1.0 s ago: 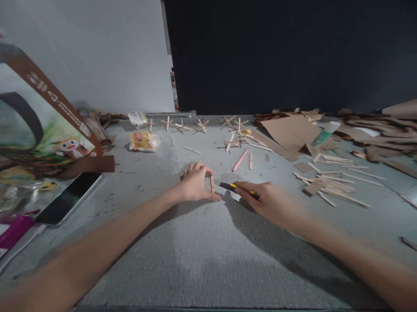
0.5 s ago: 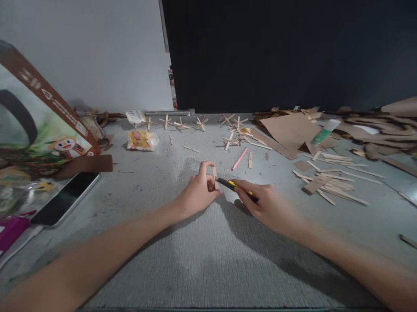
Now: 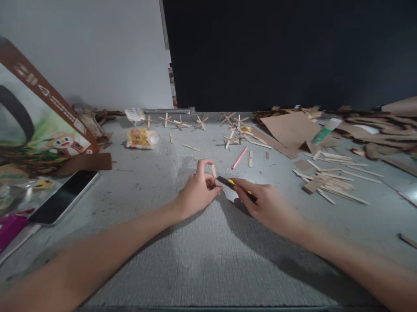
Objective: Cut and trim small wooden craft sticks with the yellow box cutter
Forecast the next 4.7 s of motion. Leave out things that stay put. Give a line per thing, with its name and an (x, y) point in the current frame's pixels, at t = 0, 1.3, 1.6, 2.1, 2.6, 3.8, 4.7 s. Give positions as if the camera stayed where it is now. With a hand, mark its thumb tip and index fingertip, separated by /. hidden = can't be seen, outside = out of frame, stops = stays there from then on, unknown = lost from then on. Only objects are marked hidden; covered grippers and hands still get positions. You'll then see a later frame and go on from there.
short wooden craft stick: (214, 175) (215, 171) (215, 169) (216, 169) (215, 170) (232, 194) (214, 175)
left hand: (221, 187)/(214, 167) (220, 182)/(211, 163) (221, 180)/(211, 161) (223, 178)/(210, 159) (220, 175)/(210, 159) (234, 201)/(229, 178) (221, 176)/(215, 178)
right hand: (237, 189)/(228, 188) (236, 190)/(227, 179) (237, 187)/(227, 182) (236, 186)/(228, 185) (235, 188)/(232, 192) (229, 189)/(234, 196) (238, 189)/(227, 176)

